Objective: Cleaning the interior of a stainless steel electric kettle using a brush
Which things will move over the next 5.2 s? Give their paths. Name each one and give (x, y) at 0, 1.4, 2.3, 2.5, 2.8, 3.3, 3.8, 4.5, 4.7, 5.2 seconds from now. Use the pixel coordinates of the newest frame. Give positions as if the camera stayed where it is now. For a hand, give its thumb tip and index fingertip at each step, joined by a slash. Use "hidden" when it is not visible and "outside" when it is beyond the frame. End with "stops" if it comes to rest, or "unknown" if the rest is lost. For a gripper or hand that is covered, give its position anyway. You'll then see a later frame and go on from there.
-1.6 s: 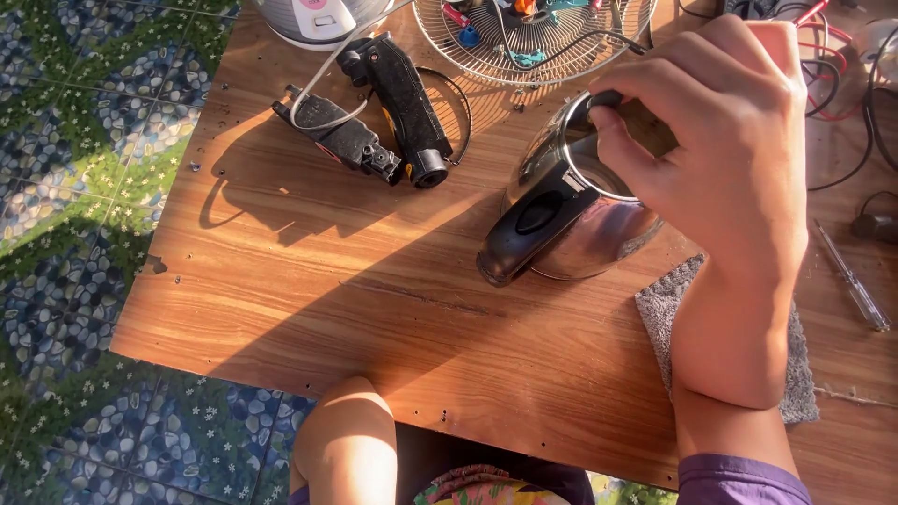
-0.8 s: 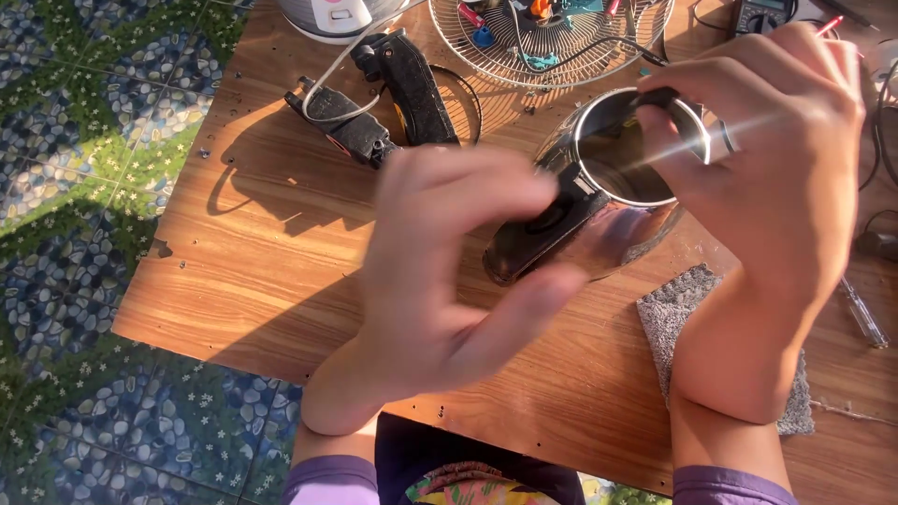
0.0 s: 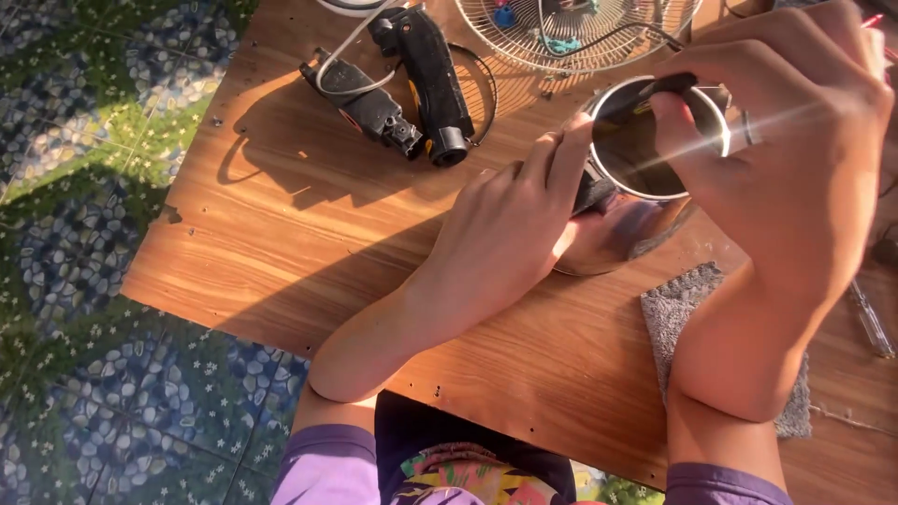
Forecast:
black-handled brush with yellow label: (659, 91) (682, 91) (645, 92) (638, 97) (630, 91) (627, 103) (638, 115) (616, 111) (633, 101) (677, 97)
left hand: (572, 218)/(581, 126) (562, 200)/(566, 137) (595, 219)/(570, 126) (594, 220)/(570, 137) (599, 227)/(566, 138) (589, 224)/(563, 137) (572, 207)/(564, 139) (583, 214)/(564, 152) (592, 232)/(565, 143) (565, 224)/(566, 141)
right hand: (666, 84)/(651, 70) (677, 88)/(675, 69) (639, 98)/(636, 83) (636, 89)/(634, 81) (633, 94)/(630, 85) (628, 98)/(631, 87) (626, 106)/(634, 96) (615, 112)/(624, 100) (631, 102)/(630, 85) (677, 94)/(672, 79)

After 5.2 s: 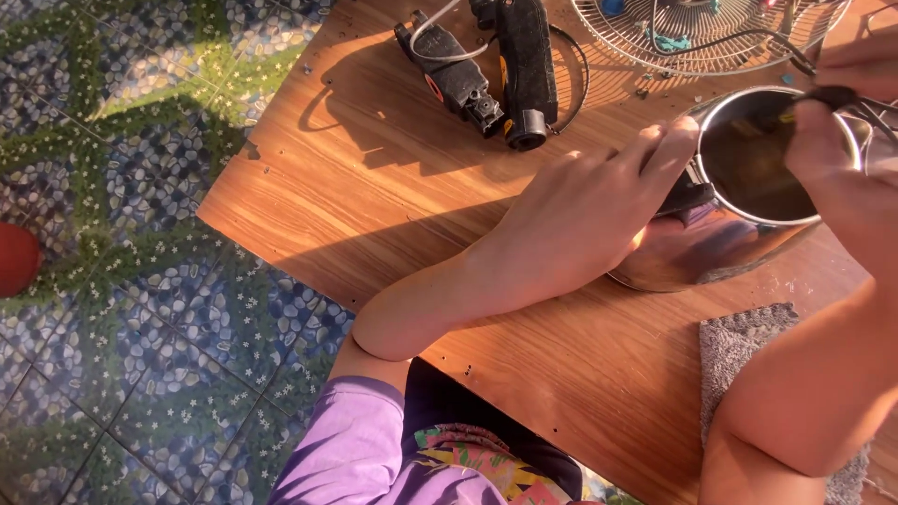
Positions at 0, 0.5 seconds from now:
black-handled brush with yellow label: (817, 102) (838, 109)
left hand: (652, 222)/(680, 132) (685, 223)/(677, 152)
right hand: (817, 99)/(816, 81) (867, 96)/(879, 72)

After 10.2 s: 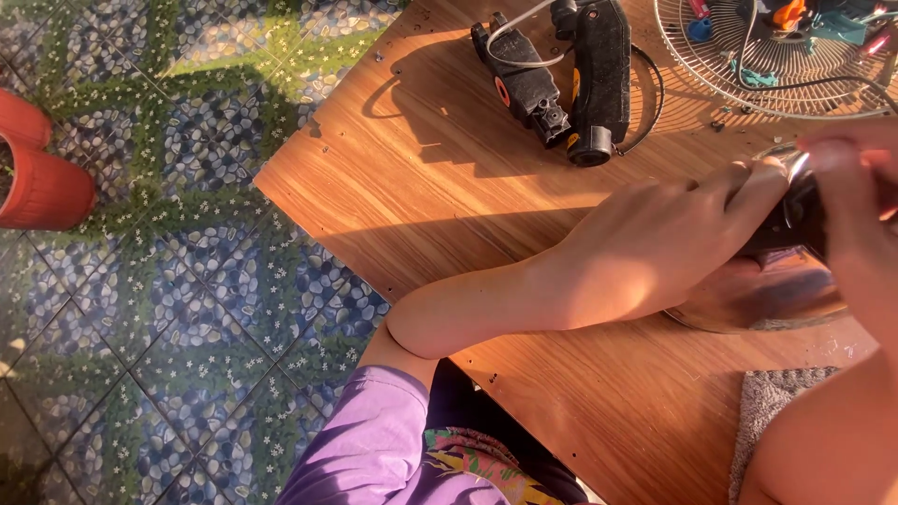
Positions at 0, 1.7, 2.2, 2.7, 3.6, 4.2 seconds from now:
left hand: (710, 228)/(755, 193) (717, 225)/(782, 181) (734, 224)/(782, 177) (720, 231)/(772, 184) (738, 222)/(771, 171) (723, 216)/(761, 169)

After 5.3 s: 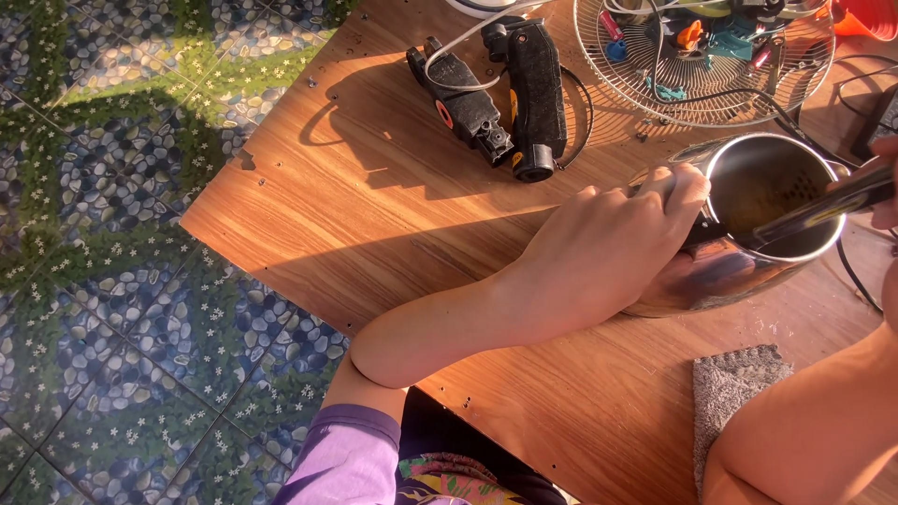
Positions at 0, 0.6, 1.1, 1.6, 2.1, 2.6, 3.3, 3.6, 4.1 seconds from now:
black-handled brush with yellow label: (821, 210) (779, 188) (792, 180) (820, 173) (844, 169) (832, 184) (830, 184) (827, 196) (825, 186)
left hand: (637, 219)/(676, 177) (693, 248)/(693, 185) (708, 254)/(687, 195) (733, 276)/(704, 178) (785, 254)/(749, 122) (749, 276)/(738, 161) (756, 278)/(746, 157) (738, 279)/(741, 153) (751, 277)/(748, 156)
right hand: (857, 208)/(865, 186) (819, 136)/(811, 137) (828, 134)/(817, 136) (879, 120)/(858, 137) outside/(885, 129) (882, 139)/(866, 141) (871, 147)/(865, 156) (883, 149)/(868, 162) (867, 147)/(862, 150)

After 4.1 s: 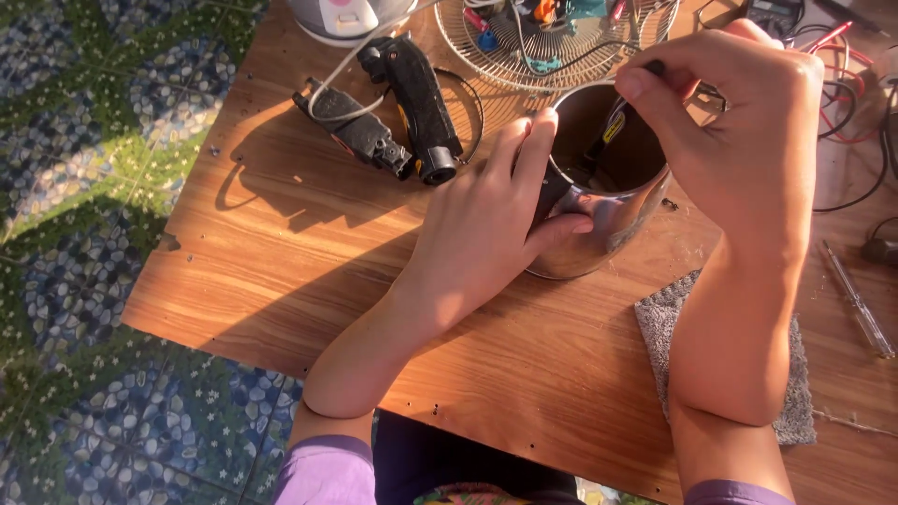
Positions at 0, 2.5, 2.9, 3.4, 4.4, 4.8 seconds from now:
black-handled brush with yellow label: (615, 123) (656, 86) (650, 103) (646, 124) (645, 88) (623, 146)
left hand: (595, 220)/(548, 116) (591, 236)/(523, 132) (594, 240)/(525, 130) (592, 238)/(524, 126) (593, 238)/(529, 137) (600, 227)/(530, 159)
right hand: (631, 81)/(627, 84) (653, 97)/(657, 66) (656, 93)/(665, 77) (674, 105)/(663, 82) (657, 71)/(661, 63) (659, 93)/(622, 108)

